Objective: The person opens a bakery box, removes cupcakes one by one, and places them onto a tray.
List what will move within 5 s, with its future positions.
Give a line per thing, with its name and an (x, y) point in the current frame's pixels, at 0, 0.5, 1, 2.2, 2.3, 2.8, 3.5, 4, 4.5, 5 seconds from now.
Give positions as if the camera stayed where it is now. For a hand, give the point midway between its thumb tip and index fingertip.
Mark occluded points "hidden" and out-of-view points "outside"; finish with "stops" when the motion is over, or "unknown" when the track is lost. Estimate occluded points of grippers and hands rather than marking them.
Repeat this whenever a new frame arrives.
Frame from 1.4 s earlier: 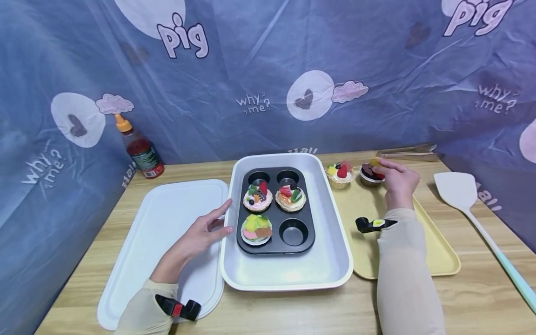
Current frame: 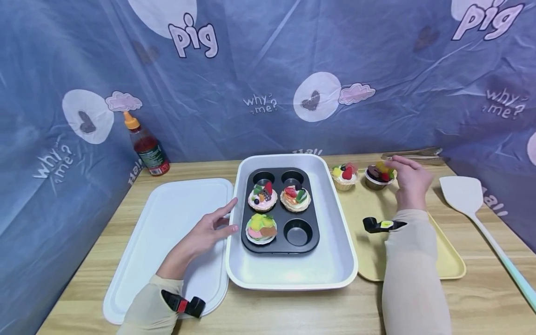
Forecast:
right hand: (397, 158) (388, 140) (347, 136) (271, 174) (269, 175) (262, 185) (259, 189) (258, 192) (258, 196) (257, 196)

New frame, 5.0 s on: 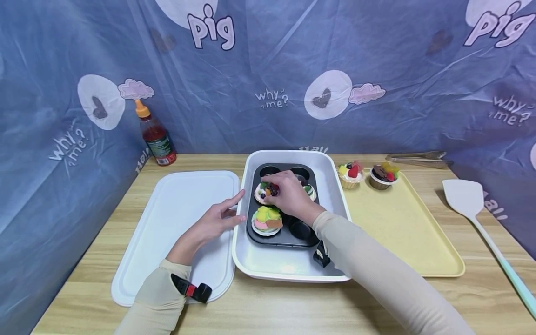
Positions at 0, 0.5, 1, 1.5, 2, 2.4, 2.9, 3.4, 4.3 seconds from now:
pink-frosted cupcake with berries: (267, 192) (267, 192) (267, 192) (266, 192) (268, 189) (271, 183) (280, 177) (288, 174) (293, 171)
right hand: (266, 190) (266, 191) (266, 191) (265, 191) (267, 186) (272, 181) (283, 172) (291, 167) (298, 164)

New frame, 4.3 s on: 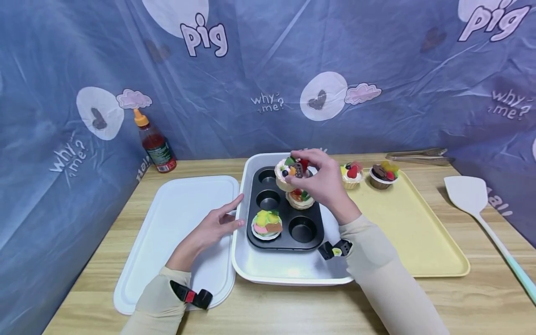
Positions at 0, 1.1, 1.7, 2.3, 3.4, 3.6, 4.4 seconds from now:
pink-frosted cupcake with berries: (290, 173) (352, 161) (367, 171) (365, 182) (362, 196) stops
right hand: (294, 167) (356, 150) (370, 163) (369, 177) (364, 192) (364, 193) (365, 188)

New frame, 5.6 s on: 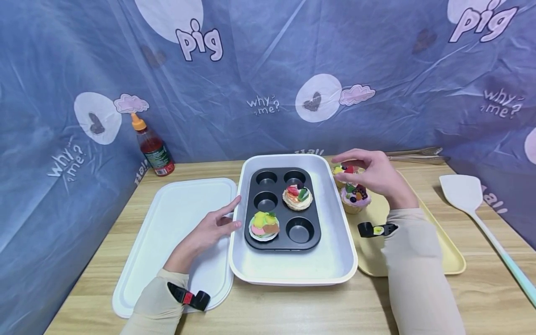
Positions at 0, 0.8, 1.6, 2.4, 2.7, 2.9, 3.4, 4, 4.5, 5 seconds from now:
right hand: (341, 168) (321, 166) (304, 175) (300, 192) stops

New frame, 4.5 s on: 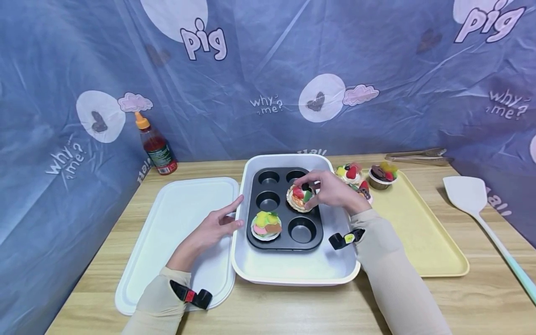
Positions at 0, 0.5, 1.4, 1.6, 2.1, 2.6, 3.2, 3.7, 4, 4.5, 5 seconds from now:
orange-frosted cupcake with red and green fruit: (301, 196) (299, 195) (306, 186) (311, 185) (337, 178) (363, 179) (391, 182) (395, 192) (394, 196) stops
right hand: (305, 198) (304, 196) (313, 184) (318, 181) (345, 173) (378, 174) (404, 177) (401, 187) stops

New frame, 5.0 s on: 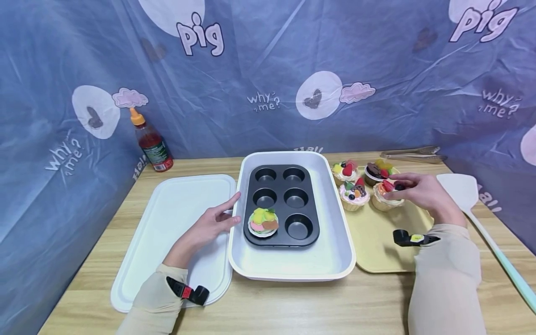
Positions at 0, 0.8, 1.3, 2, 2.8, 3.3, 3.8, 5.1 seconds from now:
right hand: (394, 187) (393, 172) (354, 162) (308, 163) (281, 187) (275, 199) (268, 210) (264, 225)

